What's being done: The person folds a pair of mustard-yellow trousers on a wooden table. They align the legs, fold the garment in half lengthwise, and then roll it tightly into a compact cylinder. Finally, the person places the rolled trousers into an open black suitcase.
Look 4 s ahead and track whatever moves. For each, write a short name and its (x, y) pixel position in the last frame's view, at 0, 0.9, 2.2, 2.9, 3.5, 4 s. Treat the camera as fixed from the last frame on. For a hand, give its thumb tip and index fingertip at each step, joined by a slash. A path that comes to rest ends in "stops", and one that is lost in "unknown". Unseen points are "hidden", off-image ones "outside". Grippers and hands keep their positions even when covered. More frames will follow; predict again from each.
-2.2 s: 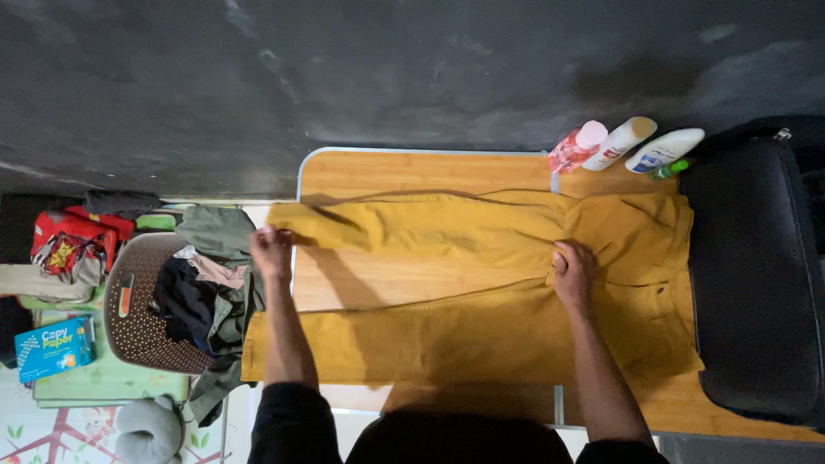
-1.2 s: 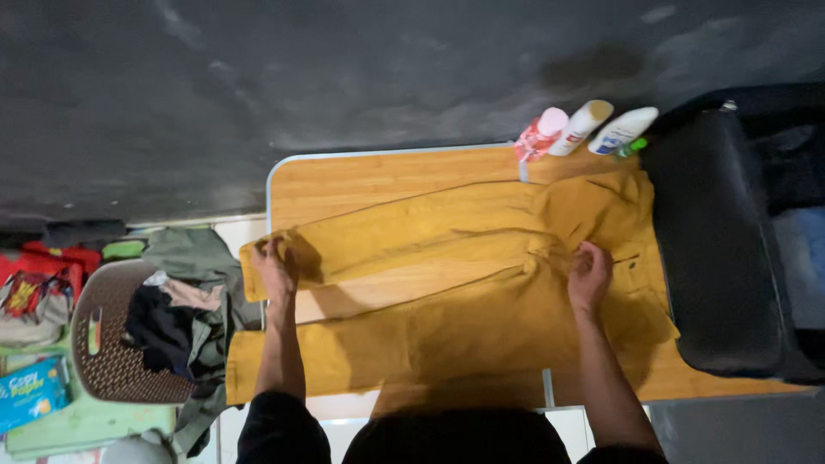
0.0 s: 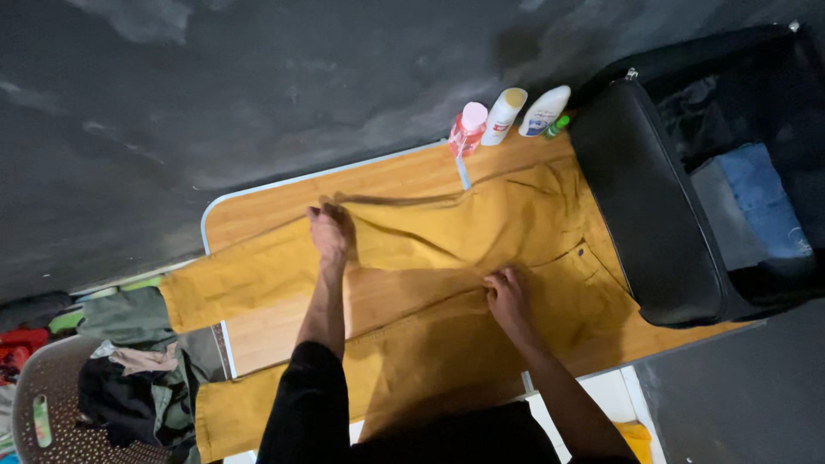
left hand: (338, 205)/(332, 208) (264, 298)/(272, 297) (293, 273)/(286, 248) (294, 259)/(289, 256) (364, 290)/(355, 275) (364, 313)/(364, 309)
right hand: (490, 288)/(487, 277) (565, 210)/(575, 219) (499, 194)/(508, 185) (444, 243)/(446, 252) (418, 249)/(422, 239) (386, 236)/(387, 232)

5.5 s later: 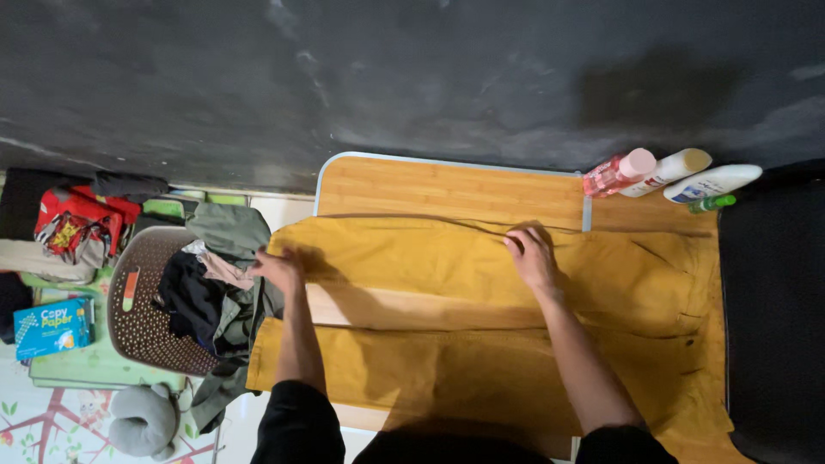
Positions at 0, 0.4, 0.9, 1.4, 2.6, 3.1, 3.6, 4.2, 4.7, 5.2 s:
mustard-yellow trousers: (516, 277) (512, 274) (507, 268) (506, 270) (526, 271) (524, 265) (525, 263) (533, 268) stops
left hand: (278, 240)/(263, 244) (269, 236)/(260, 245) (291, 260)/(274, 268) (294, 266)/(284, 271) (271, 262)/(267, 251) (258, 239)/(259, 236) (286, 246)/(287, 255) (450, 242)/(456, 238) (499, 243)/(509, 235) (501, 244)/(506, 240)
right hand: (505, 240)/(510, 233) (509, 245)/(515, 239) (502, 228)/(503, 225) (479, 233)/(487, 232) (671, 260)/(717, 273) (671, 258)/(690, 272) (686, 273)/(691, 293) (594, 290)/(590, 300) (539, 286)/(537, 287) (520, 280)/(518, 280)

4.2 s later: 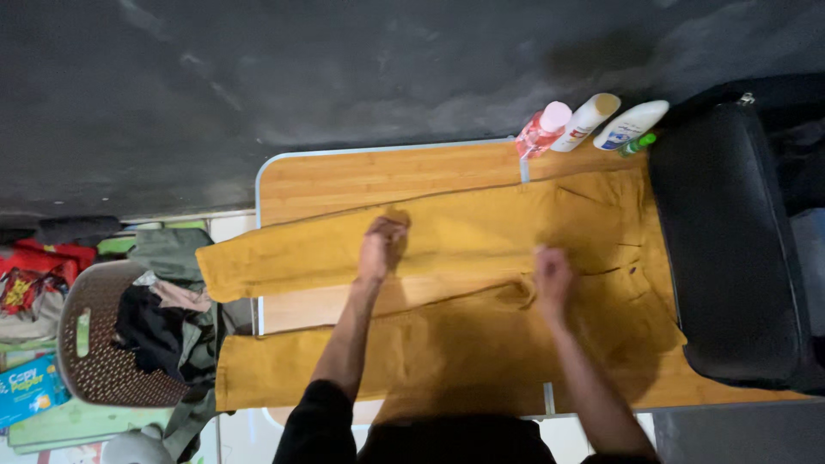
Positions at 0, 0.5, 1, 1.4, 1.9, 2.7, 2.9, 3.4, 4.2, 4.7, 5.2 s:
left hand: (396, 235)/(401, 230) (445, 226)/(452, 218) (447, 227)/(451, 223) (448, 225)/(452, 222) (445, 215)/(442, 207) (499, 246)/(504, 237) (500, 248)/(496, 244) (497, 245)/(492, 242) (450, 237)/(428, 216) (478, 279)/(473, 268) (484, 280)/(490, 263)
right hand: (540, 254)/(540, 265) (492, 261)/(492, 262) (474, 259)/(473, 259) (474, 257)/(472, 258) (486, 278)/(482, 279) (486, 260)/(484, 264) (486, 260)/(486, 261) (483, 260)/(484, 262) (529, 255)/(544, 240) (515, 232)/(523, 217) (489, 231)/(491, 214)

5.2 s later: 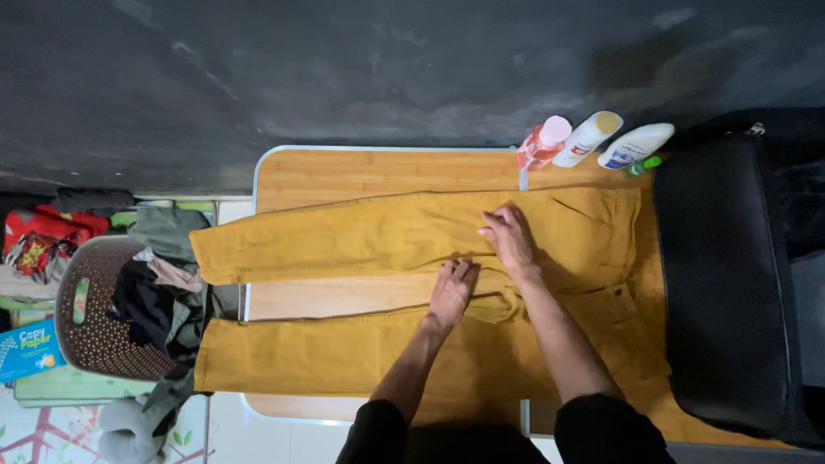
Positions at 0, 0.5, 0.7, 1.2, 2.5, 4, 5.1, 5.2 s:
left hand: (470, 280)/(477, 263) (470, 285)/(477, 268) (471, 287)/(477, 269) (332, 262)/(329, 263) (232, 253)/(230, 254) (214, 259)/(216, 259) (219, 262)/(203, 271) (222, 264)/(207, 269)
right hand: (481, 231)/(484, 214) (490, 216)/(494, 216) (490, 209)/(496, 209) (456, 246)/(456, 241) (419, 257)/(429, 240) (376, 263)/(383, 236) (408, 263)/(429, 233) (409, 265)/(427, 235)

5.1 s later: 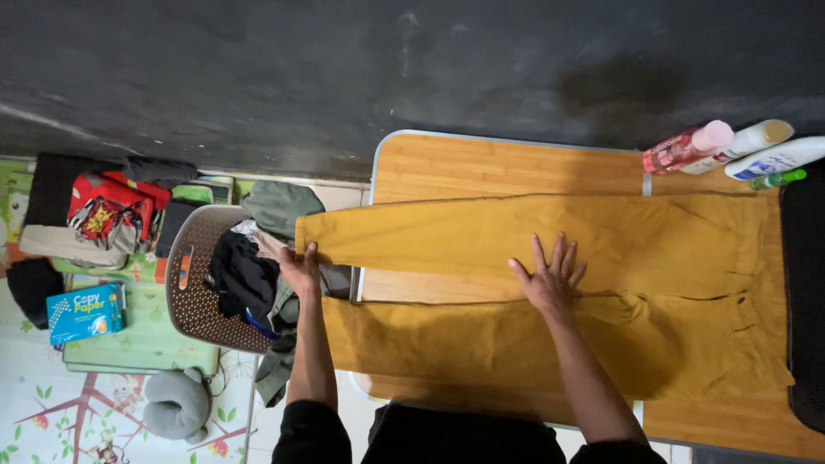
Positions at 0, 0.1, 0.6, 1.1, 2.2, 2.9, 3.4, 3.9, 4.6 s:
left hand: (314, 243)/(297, 250) (316, 246)/(300, 249) (306, 230)/(301, 238) (310, 238)/(308, 243) (311, 259)/(304, 267) (316, 262)/(295, 259) (312, 228)/(307, 235) (288, 237)/(267, 227) (406, 231)/(387, 206)
right hand: (512, 263)/(535, 236) (513, 266)/(534, 238) (478, 273)/(483, 267) (485, 273)/(483, 266) (484, 276)/(492, 273) (492, 276)/(500, 274) (496, 275)/(503, 274) (493, 273)/(503, 265) (547, 244)/(566, 219)

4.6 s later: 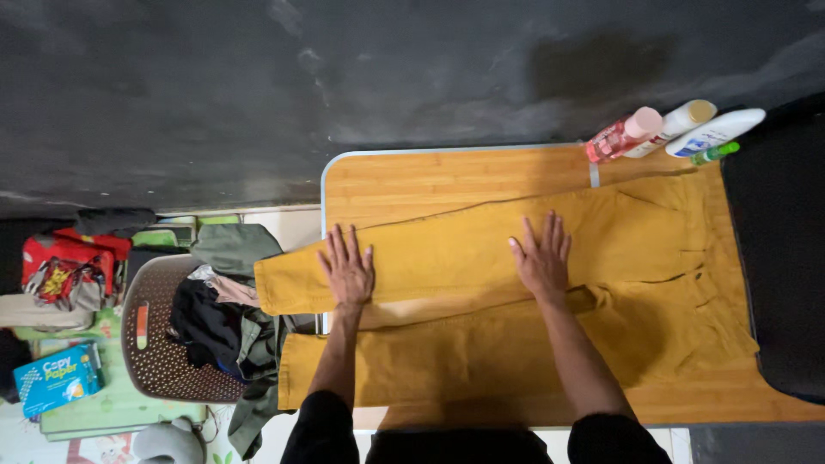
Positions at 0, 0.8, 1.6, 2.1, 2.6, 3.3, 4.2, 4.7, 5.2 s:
mustard-yellow trousers: (535, 264) (521, 261) (544, 253) (547, 246) (544, 244) (534, 248) (535, 249) (527, 233) (528, 230)
left hand: (370, 248)/(349, 226) (353, 273)/(327, 256) (473, 297)/(476, 290) (485, 292)/(485, 287) (439, 300)/(433, 292) (379, 300)/(354, 295) (322, 331)/(292, 346) (360, 331)/(331, 325) (340, 348)/(303, 365)
right hand: (510, 243)/(525, 216) (559, 263)/(572, 244) (616, 290)/(626, 284) (608, 287)/(624, 275) (613, 290)/(627, 273) (611, 286)/(623, 268) (601, 285)/(612, 264) (633, 311)/(648, 296) (677, 320)/(675, 325)

